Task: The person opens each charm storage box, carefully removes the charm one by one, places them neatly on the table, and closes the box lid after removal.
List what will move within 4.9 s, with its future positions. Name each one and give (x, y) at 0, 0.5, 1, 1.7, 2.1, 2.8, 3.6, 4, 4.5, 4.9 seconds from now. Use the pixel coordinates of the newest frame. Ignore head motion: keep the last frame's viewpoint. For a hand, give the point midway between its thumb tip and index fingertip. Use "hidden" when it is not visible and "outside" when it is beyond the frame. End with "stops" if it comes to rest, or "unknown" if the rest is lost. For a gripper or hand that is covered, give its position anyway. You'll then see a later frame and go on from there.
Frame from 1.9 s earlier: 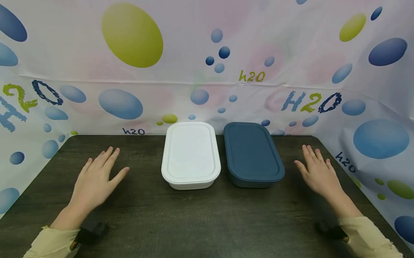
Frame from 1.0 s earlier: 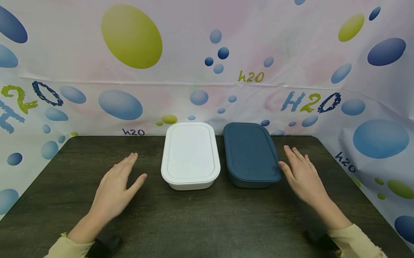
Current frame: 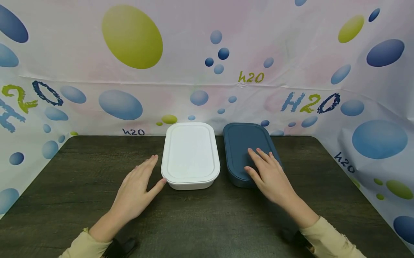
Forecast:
left hand: (161, 167) (168, 168) (170, 168) unknown
right hand: (247, 159) (230, 162) (217, 166) (213, 170) (212, 170) (210, 171) (211, 170) (210, 167) (213, 157) (210, 160)

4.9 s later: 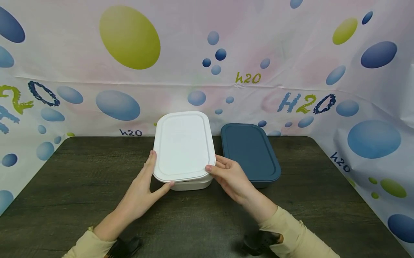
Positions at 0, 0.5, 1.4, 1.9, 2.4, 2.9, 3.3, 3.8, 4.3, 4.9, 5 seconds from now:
white plastic box lid: (184, 145) (182, 145) (165, 151) (156, 149) (147, 140) (125, 140) (116, 141) (107, 144) (108, 143) (101, 149) (98, 152)
left hand: (162, 166) (161, 166) (168, 171) (162, 167) (140, 162) (115, 164) (105, 167) (95, 165) (79, 166) (91, 181) (93, 185)
right hand: (208, 160) (203, 159) (183, 162) (171, 157) (153, 173) (136, 182) (125, 182) (126, 181) (129, 177) (126, 175) (124, 175)

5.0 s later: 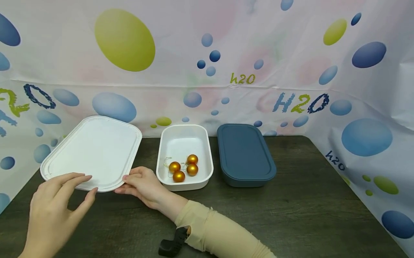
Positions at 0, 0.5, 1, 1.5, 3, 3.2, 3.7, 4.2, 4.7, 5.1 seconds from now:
white plastic box lid: (94, 153) (82, 167) (81, 171) (79, 171) (73, 170) stops
left hand: (89, 185) (88, 200) (88, 201) (82, 205) (74, 205) (76, 202) (101, 190) (121, 183) (143, 180) (161, 178)
right hand: (121, 176) (109, 181) (105, 183) (102, 183) (95, 190) (96, 189) (104, 181) (118, 170) (141, 163) (165, 158)

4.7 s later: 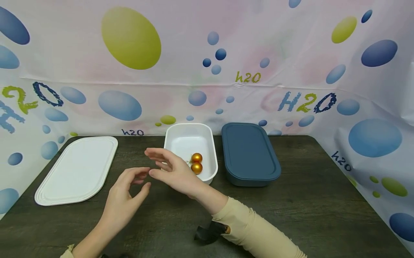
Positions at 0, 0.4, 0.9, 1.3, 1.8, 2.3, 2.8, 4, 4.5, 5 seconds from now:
left hand: (148, 177) (166, 176) (186, 175) (199, 174) (216, 178) (228, 176) (233, 170) (241, 165) stops
right hand: (146, 161) (170, 156) (191, 154) (206, 153) (223, 153) (233, 151) (241, 151) (269, 143) stops

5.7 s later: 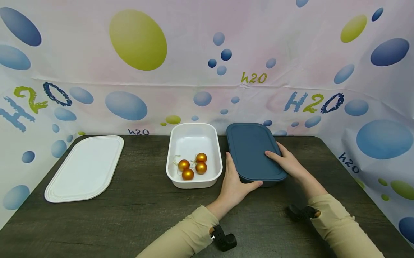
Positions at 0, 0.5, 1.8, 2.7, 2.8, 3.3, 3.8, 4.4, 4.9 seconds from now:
dark blue plastic box lid: (256, 151) hidden (257, 142) (258, 135) (258, 135) (254, 135) (242, 138) (232, 135) (222, 130)

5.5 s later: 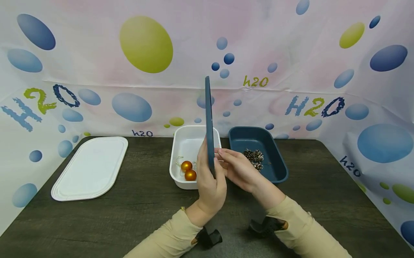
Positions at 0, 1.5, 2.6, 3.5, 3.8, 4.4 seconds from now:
dark blue plastic box lid: (210, 128) (190, 134) (158, 154) (133, 164) (133, 167) (137, 173)
left hand: (213, 149) (152, 149) (120, 160) (98, 171) (100, 174) (104, 176)
right hand: (215, 152) (216, 146) (188, 155) (165, 170) (162, 175) (155, 185)

